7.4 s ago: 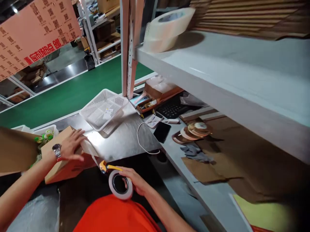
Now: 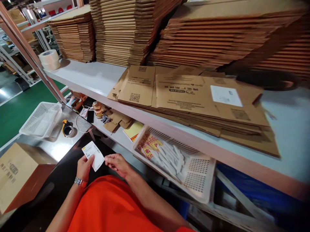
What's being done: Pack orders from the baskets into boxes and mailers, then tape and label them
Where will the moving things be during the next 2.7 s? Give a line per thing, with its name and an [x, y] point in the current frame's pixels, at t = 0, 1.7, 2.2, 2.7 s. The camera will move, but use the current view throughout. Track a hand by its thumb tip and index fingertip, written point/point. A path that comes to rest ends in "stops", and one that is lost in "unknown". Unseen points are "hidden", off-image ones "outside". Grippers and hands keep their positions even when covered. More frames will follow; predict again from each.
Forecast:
white shipping label: [93, 155] [82, 153] [16, 167] [22, 169]
left hand: [94, 154]/[95, 156] [76, 163]/[79, 166] [38, 184]/[38, 188] [0, 210]/[23, 201]
right hand: [103, 159]/[106, 162] [71, 162]/[72, 163] [15, 173]/[25, 170] [26, 169]/[29, 168]

